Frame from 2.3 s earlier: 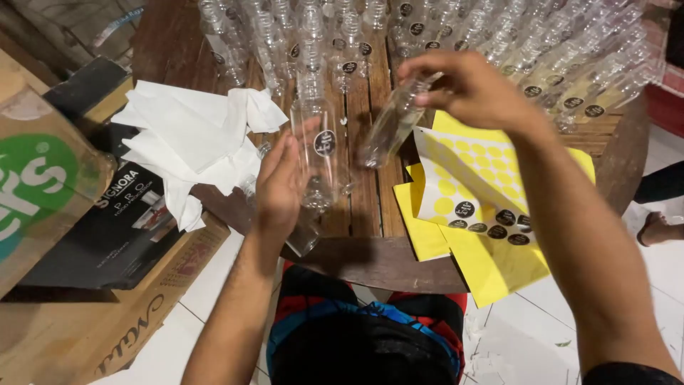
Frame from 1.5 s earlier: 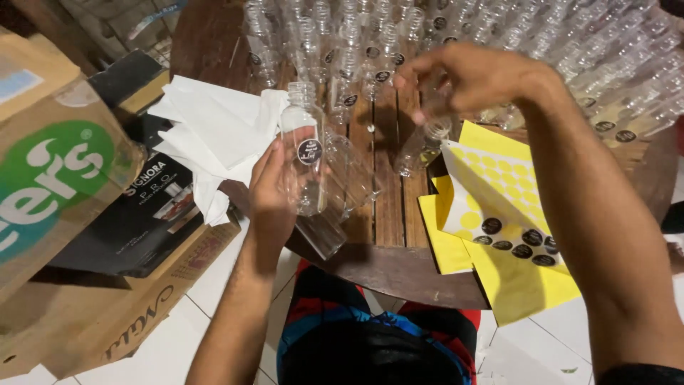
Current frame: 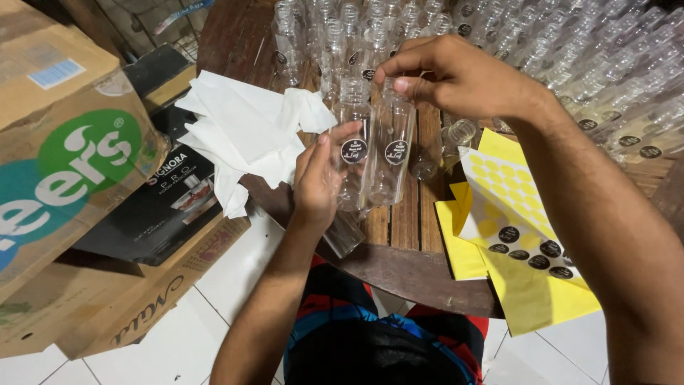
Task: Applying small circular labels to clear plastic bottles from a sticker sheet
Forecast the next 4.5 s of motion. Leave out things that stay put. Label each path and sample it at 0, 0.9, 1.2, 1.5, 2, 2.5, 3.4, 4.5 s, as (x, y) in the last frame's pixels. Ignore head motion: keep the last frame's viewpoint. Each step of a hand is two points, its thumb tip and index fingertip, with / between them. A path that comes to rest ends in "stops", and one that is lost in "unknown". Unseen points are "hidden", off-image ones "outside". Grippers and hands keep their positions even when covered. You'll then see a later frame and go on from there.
clear plastic bottle: (353, 148) (349, 156) (347, 156) (347, 158) (347, 158) (347, 159) (348, 159) (338, 163)
clear plastic bottle: (392, 144) (392, 151) (392, 153) (391, 154) (391, 153) (391, 154) (392, 154) (378, 104)
round black label: (354, 151) (349, 161) (347, 163) (347, 164) (347, 164) (347, 165) (347, 166) (339, 168)
left hand: (329, 141)/(357, 125) (323, 147)/(350, 132) (322, 149)/(349, 132) (320, 150)/(348, 133) (320, 151)/(351, 134) (321, 153)/(348, 136) (322, 152)/(352, 135) (313, 156)/(341, 142)
right hand: (400, 85)/(381, 83) (397, 98)/(380, 88) (395, 98)/(378, 90) (395, 99)/(377, 92) (394, 100)/(379, 92) (395, 101)/(378, 93) (397, 100)/(380, 92) (392, 91)/(368, 64)

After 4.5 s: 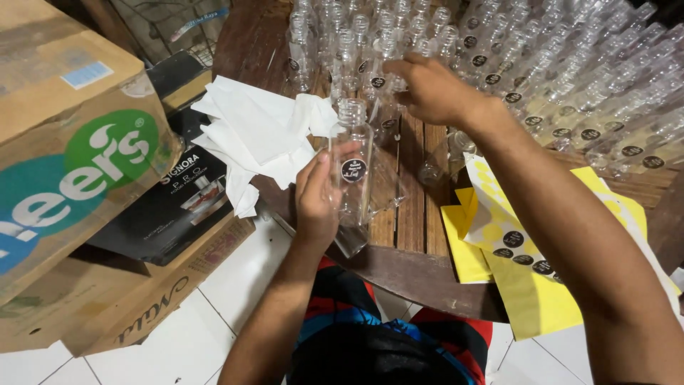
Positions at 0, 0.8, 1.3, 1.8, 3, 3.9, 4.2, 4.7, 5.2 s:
clear plastic bottle: (352, 166) (373, 182) (394, 204) (391, 220) (401, 221) (400, 221) (402, 222) stops
round black label: (353, 170) hidden hidden (405, 220) (415, 216) (413, 219) stops
left hand: (328, 158)/(356, 145) (384, 210)/(372, 168) (407, 240)/(392, 194) (375, 218)/(409, 196) (392, 218)/(405, 198) (396, 226)/(410, 208) (397, 226)/(406, 201) (393, 228)/(406, 199) (399, 228)/(406, 199)
right hand: (403, 98)/(381, 72) (404, 213)/(420, 191) (407, 213)/(425, 188) (410, 251)/(422, 229) (424, 228)/(425, 218) (420, 231)/(420, 225) (420, 230)/(433, 217) (429, 221)/(445, 206) (429, 215)/(451, 215)

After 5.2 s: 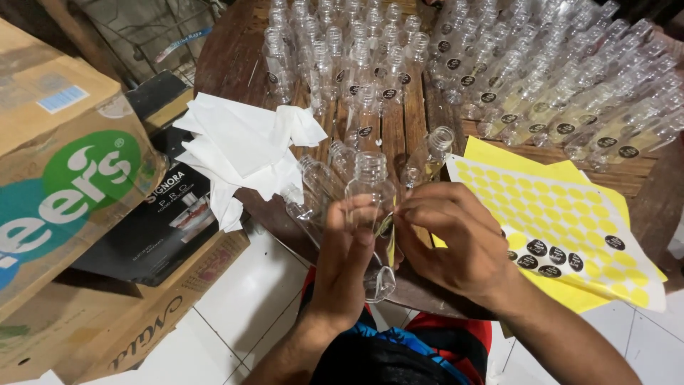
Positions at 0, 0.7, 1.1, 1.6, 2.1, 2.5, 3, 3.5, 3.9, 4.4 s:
left hand: (362, 233)/(375, 205) (361, 235)/(377, 215) (367, 231)/(377, 206) (366, 238)/(376, 209) (363, 233)/(378, 206) (381, 225)/(388, 203) (368, 222)/(375, 204) (365, 224)/(375, 205) (368, 222)/(381, 205) (355, 219)/(376, 205)
right hand: (395, 219)/(411, 218) (395, 216)/(409, 217) (395, 217)/(404, 223) (400, 217)/(417, 214) (400, 222)/(420, 208) (397, 206)/(407, 213) (395, 211)/(403, 220) (397, 212)/(399, 216) (400, 216)/(399, 220) (402, 222)/(396, 211)

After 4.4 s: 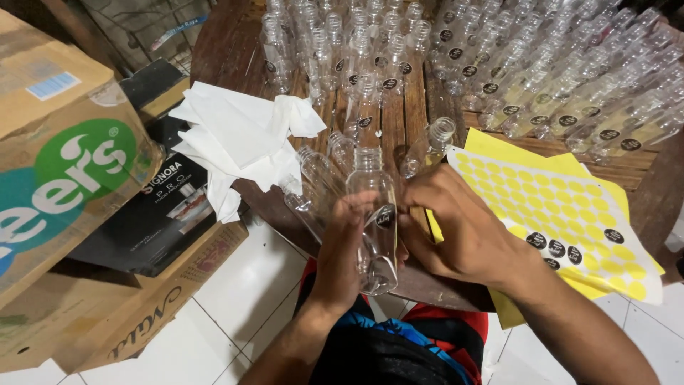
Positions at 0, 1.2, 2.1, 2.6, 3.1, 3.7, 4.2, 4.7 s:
clear plastic bottle: (372, 220) (374, 227) (352, 240) (357, 269) (354, 279) (356, 252) (351, 238) (357, 255)
round black label: (385, 216) (385, 225) (420, 290) (406, 323) (398, 332) (397, 308) (403, 273) (393, 269)
left hand: (356, 208)/(376, 194) (357, 219)/(381, 205) (335, 244)/(361, 216) (328, 277)/(360, 234) (343, 286)/(360, 247) (340, 253)/(364, 225) (337, 234)/(357, 213) (343, 259)/(367, 238)
right hand: (404, 211)/(399, 199) (394, 210)/(393, 215) (415, 301)/(435, 313) (405, 314)/(398, 314) (409, 342)/(405, 328) (400, 307)/(400, 302) (407, 267)/(407, 264) (403, 264)/(392, 285)

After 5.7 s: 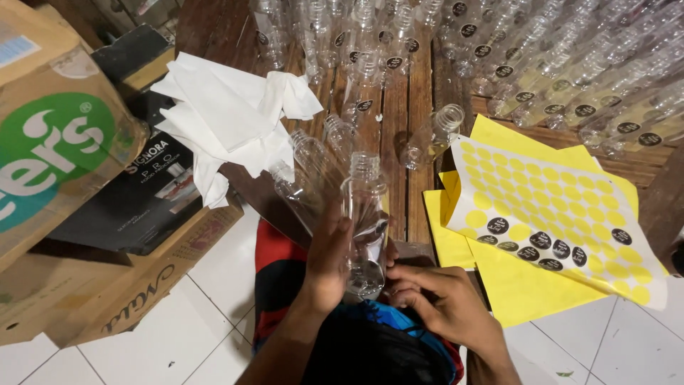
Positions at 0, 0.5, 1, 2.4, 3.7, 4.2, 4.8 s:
clear plastic bottle: (364, 226) (372, 227) (372, 230) (382, 237) (366, 247) stops
left hand: (350, 222)/(358, 172) (357, 223)/(376, 181) (360, 222)/(382, 201) (393, 253)/(382, 218) (349, 244)/(382, 219) (352, 239)/(379, 214) (354, 236)/(393, 245)
right hand: (399, 297)/(387, 275) (416, 324)/(402, 309) (416, 297)/(406, 293) (410, 274)/(436, 255) (437, 242)/(433, 236) (408, 297)/(413, 302) (405, 310)/(413, 317)

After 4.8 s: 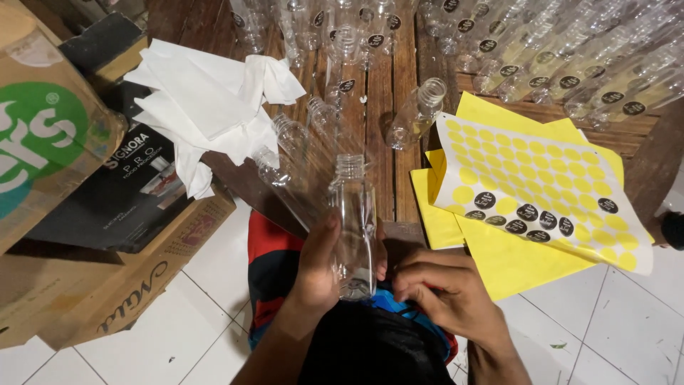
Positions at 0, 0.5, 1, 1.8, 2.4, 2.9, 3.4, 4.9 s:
clear plastic bottle: (353, 228) (358, 229) (355, 233) (354, 234) (361, 231) (368, 233) (376, 236) (469, 196)
yellow and white sticker sheet: (534, 185) (534, 185) (534, 185) (534, 185) (534, 185) (534, 185) (534, 185) (560, 169)
left hand: (337, 221)/(377, 228) (337, 215)/(374, 215) (329, 214)/(383, 208) (330, 215)/(384, 213) (336, 214)/(385, 210) (346, 220)/(389, 209) (355, 224)/(391, 222) (480, 175)/(483, 185)
right hand: (393, 294)/(400, 300) (396, 288)/(402, 299) (393, 308)/(401, 305) (416, 276)/(415, 286) (421, 272)/(424, 230) (403, 301)/(400, 299) (413, 292)/(417, 280) (495, 208)/(506, 180)

